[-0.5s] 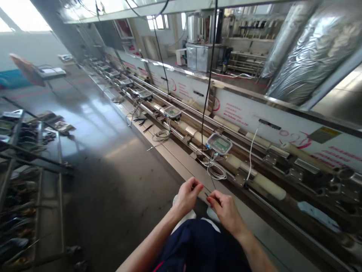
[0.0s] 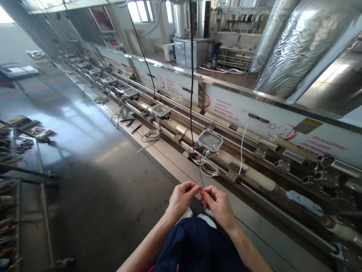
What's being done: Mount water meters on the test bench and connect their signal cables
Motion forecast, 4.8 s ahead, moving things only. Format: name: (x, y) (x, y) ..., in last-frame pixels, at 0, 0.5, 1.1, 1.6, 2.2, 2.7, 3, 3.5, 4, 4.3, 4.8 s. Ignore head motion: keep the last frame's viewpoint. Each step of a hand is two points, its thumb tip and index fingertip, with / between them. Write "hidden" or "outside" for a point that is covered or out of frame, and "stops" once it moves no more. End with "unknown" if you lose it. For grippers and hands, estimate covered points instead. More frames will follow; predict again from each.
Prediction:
black terminal clip on black cable: (192, 155) (192, 155) (192, 155) (192, 155) (192, 155) (192, 155) (192, 155) (192, 155) (191, 151) (187, 167) (188, 190)
left hand: (201, 187)/(200, 192) (202, 185)/(201, 189) (201, 192)/(201, 195) (201, 194)/(200, 197) (199, 189)/(199, 192) (203, 198)/(202, 200) (199, 189)/(198, 192) (193, 177)/(192, 180) (190, 163)/(196, 154) (184, 172)/(189, 162) (189, 195)/(189, 178)
right hand: (202, 193)/(202, 196) (207, 189)/(205, 193) (203, 195)/(202, 201) (201, 198)/(201, 202) (202, 194)/(202, 194) (203, 191)/(204, 195) (201, 193)/(202, 197) (206, 189)/(206, 193) (210, 192)/(208, 197) (210, 189)/(209, 194) (201, 188)/(199, 189)

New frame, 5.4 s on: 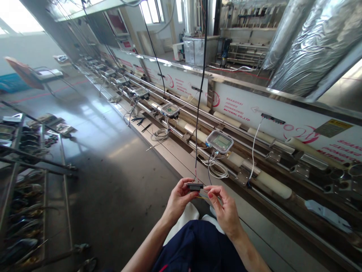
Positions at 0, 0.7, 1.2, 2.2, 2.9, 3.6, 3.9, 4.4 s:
dark meter signal cable: (210, 180) (211, 177) (211, 176) (210, 174) (209, 175) (208, 175) (209, 174) (210, 171)
black terminal clip on black cable: (196, 187) (193, 180) (195, 180) (192, 182) (191, 183) (189, 183) (191, 183) (195, 183)
left hand: (198, 193)/(193, 182) (195, 184)/(189, 179) (199, 185)/(190, 181) (197, 188)/(188, 184) (196, 189)/(187, 185) (194, 189)/(185, 186) (194, 189)/(187, 185) (195, 189)/(191, 187)
right hand: (210, 194)/(208, 195) (205, 191)/(206, 196) (204, 189)/(206, 194) (201, 189)/(204, 194) (200, 190)/(202, 194) (198, 189)/(199, 194) (200, 189)/(198, 193) (202, 189)/(199, 193)

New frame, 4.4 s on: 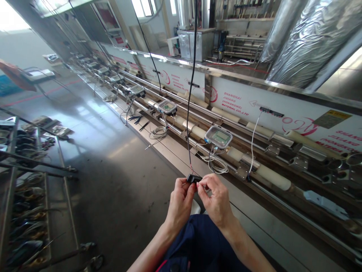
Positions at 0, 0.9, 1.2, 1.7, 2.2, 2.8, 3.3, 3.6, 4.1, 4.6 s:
dark meter signal cable: (209, 167) (210, 166) (210, 167) (210, 168) (208, 170) (208, 171) (210, 169) (215, 166) (235, 177) (233, 169)
black terminal clip on black cable: (195, 179) (195, 179) (194, 180) (193, 181) (198, 183) (203, 183) (211, 186) (216, 187) (227, 174) (225, 174)
black terminal clip on white cable: (249, 178) (249, 178) (249, 178) (249, 178) (249, 178) (249, 178) (249, 178) (249, 176) (234, 159) (226, 158)
left hand: (195, 185)/(191, 184) (195, 184)/(192, 184) (194, 185)/(191, 184) (192, 188)/(190, 186) (205, 199)/(205, 193) (203, 189)/(201, 197) (243, 169)/(247, 169) (249, 170)/(256, 171) (241, 163)/(243, 158) (235, 157)/(233, 154)
right hand: (202, 185)/(199, 189) (203, 184)/(199, 188) (201, 185)/(198, 189) (200, 187)/(198, 192) (204, 185)/(204, 189) (208, 192)/(205, 186) (219, 190)/(217, 193) (226, 190)/(224, 193) (247, 174)/(242, 176) (243, 169)/(238, 173)

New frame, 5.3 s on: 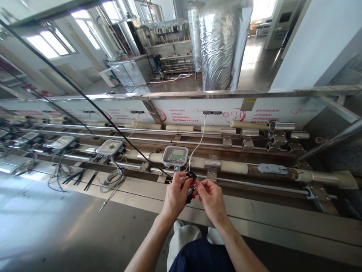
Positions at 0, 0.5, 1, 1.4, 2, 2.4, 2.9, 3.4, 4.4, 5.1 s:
dark meter signal cable: (196, 183) (195, 184) (196, 183) (195, 185) (179, 186) (185, 191) stops
black terminal clip on white cable: (191, 175) (193, 176) (193, 177) (193, 178) (197, 181) (199, 186) hidden hidden hidden hidden
dark meter signal cable: hidden hidden hidden hidden hidden hidden hidden (78, 180) (82, 176) (25, 173)
left hand: (191, 180)/(187, 177) (191, 181)/(189, 179) (190, 183)/(190, 181) (189, 185)/(189, 183) (192, 192)/(193, 186) (205, 227)/(201, 209) (120, 259)/(125, 245) outside (5, 188)/(15, 183) (33, 179)/(43, 179)
right hand: (197, 182)/(196, 189) (197, 185)/(196, 190) (197, 185)/(196, 192) (196, 186)/(195, 192) (196, 190)/(197, 193) (207, 196)/(213, 194) (133, 221)/(148, 215) (70, 232)/(79, 233) (88, 187)/(96, 188) (40, 184)/(52, 187)

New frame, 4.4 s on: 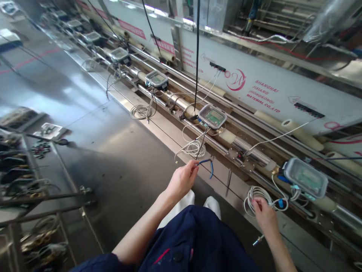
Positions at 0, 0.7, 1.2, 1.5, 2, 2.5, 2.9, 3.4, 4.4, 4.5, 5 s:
dark meter signal cable: (277, 201) (283, 201) (302, 207) (308, 206) (334, 216) (331, 219) (324, 211) (321, 205) (336, 215) (338, 215) (339, 217)
left hand: (197, 170)/(200, 165) (230, 177)/(234, 178) (245, 181)/(247, 182) (255, 189)/(256, 190) (271, 192)/(259, 192) (264, 186)/(255, 186) (254, 176)/(247, 178) (264, 181)/(258, 182) (271, 192)/(263, 195) (271, 191)/(263, 195) (274, 196)/(266, 199)
right hand: (254, 202)/(253, 203) (262, 207)/(257, 207) (261, 202)/(254, 202) (259, 199)/(252, 201) (270, 199)/(260, 204) (270, 201)/(261, 206) (272, 198)/(263, 201) (270, 196)/(263, 199) (275, 200)/(264, 202) (275, 201)/(263, 201) (270, 202)/(260, 206)

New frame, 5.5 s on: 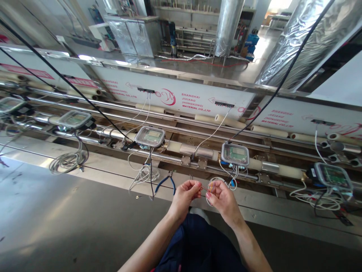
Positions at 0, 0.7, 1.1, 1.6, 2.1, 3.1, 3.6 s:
dark meter signal cable: (231, 181) (232, 179) (239, 173) (243, 174) (236, 176) (233, 176) (229, 175)
black terminal clip on black cable: (229, 142) (229, 142) (221, 142) (222, 159) (220, 167) stops
left hand: (202, 184)/(200, 188) (209, 182)/(205, 185) (226, 151)/(223, 143) (226, 162)/(222, 159) (222, 169)/(219, 166) (224, 175)/(218, 169) (223, 174)/(215, 169)
right hand: (209, 192)/(209, 188) (214, 186)/(212, 190) (238, 177)/(234, 180) (242, 179)/(237, 183) (232, 179)/(229, 178) (232, 179)/(228, 180) (229, 179)/(227, 186)

